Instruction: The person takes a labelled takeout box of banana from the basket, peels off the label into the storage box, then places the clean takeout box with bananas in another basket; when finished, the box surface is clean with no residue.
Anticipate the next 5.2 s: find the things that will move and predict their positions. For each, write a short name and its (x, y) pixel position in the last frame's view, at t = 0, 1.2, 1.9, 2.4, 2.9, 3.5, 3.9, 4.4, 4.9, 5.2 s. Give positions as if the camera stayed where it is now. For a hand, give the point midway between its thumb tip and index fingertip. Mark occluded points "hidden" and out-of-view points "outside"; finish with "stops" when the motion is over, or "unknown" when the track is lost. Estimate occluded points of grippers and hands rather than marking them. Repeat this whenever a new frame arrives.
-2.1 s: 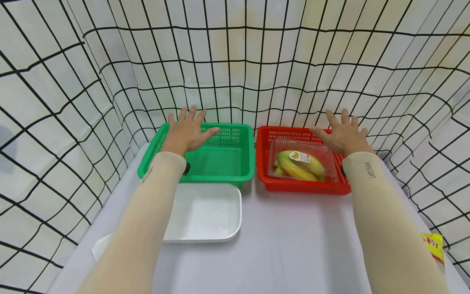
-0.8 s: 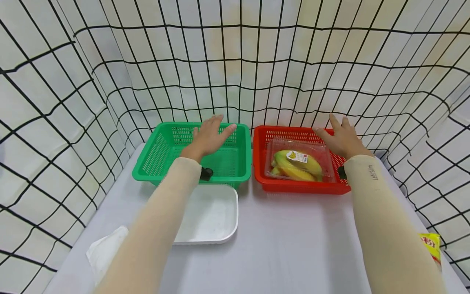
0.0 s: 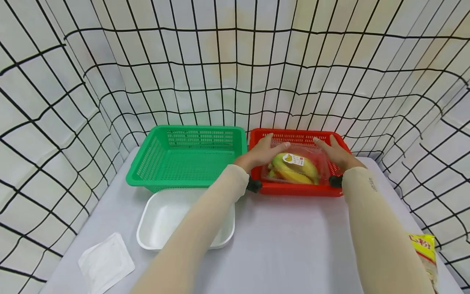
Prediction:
clear plastic box of bananas: (295, 166) (297, 165) (298, 162) (301, 156) (303, 154) (306, 157) (307, 165) (309, 182) (308, 197) (308, 206)
white sticker label with banana picture: (293, 159) (293, 159) (296, 156) (299, 150) (301, 147) (304, 149) (304, 157) (306, 176) (305, 192) (304, 201)
left hand: (271, 139) (272, 155) (273, 153) (275, 146) (275, 143) (275, 145) (275, 153) (275, 171) (272, 188) (272, 197)
right hand: (313, 137) (301, 164) (307, 159) (309, 154) (314, 148) (317, 152) (321, 159) (326, 177) (328, 194) (331, 204)

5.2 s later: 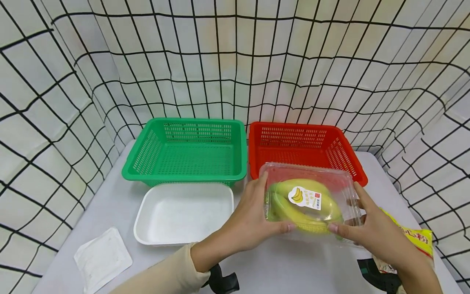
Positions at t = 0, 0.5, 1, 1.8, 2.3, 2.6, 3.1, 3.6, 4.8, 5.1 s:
clear plastic box of bananas: (308, 203) (305, 217) (300, 222) (297, 224) (295, 225) stops
white sticker label with banana picture: (305, 198) (303, 212) (299, 218) (294, 220) stops
left hand: (272, 194) (269, 207) (265, 215) (261, 219) stops
right hand: (332, 200) (329, 212) (324, 218) (317, 220) (315, 221) (315, 219) (315, 217) (315, 217) (300, 210) (295, 212)

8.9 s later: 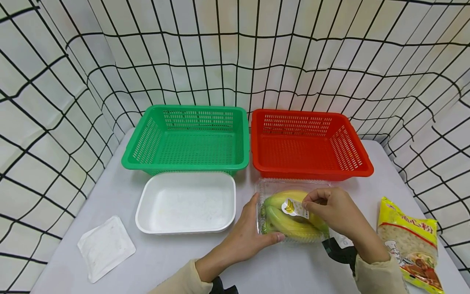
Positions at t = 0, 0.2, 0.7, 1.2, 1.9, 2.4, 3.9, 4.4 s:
white sticker label with banana picture: (295, 208) (295, 208) (295, 209) (292, 211) (285, 208) (274, 203) (217, 215) (208, 216)
right hand: (292, 205) (292, 205) (291, 205) (289, 204) (283, 202) (273, 199) (217, 213) (209, 216)

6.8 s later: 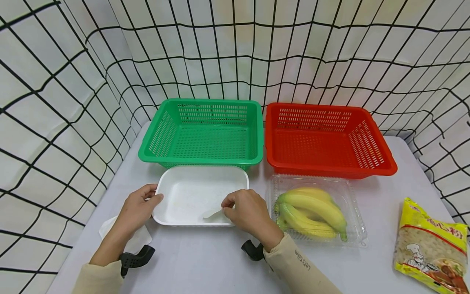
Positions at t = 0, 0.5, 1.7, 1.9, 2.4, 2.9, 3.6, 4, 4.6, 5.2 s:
left hand: (155, 190) (155, 190) (154, 190) (154, 190) (151, 182) (179, 177) (259, 198) (277, 202) (280, 207) (279, 208)
right hand: (215, 208) (215, 207) (214, 207) (214, 207) (222, 198) (252, 192) (308, 190) (337, 194) (341, 204) (338, 211)

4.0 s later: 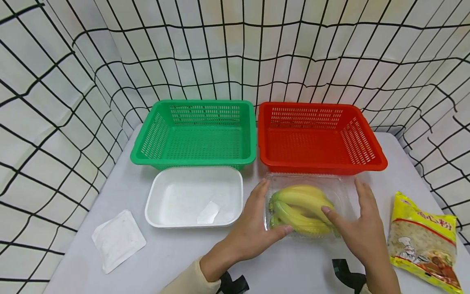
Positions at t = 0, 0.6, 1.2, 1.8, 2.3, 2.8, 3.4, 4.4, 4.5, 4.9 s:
clear plastic box of bananas: (305, 207) (305, 207) (306, 208) (306, 208) (306, 208) (306, 207) (305, 207) (273, 178) (267, 173) (246, 153)
left hand: (270, 200) (274, 206) (273, 207) (272, 208) (269, 206) (268, 207) (264, 206) (230, 179) (224, 173) (203, 152)
right hand: (329, 191) (334, 201) (331, 207) (329, 211) (330, 211) (330, 212) (331, 211) (298, 180) (293, 175) (268, 153)

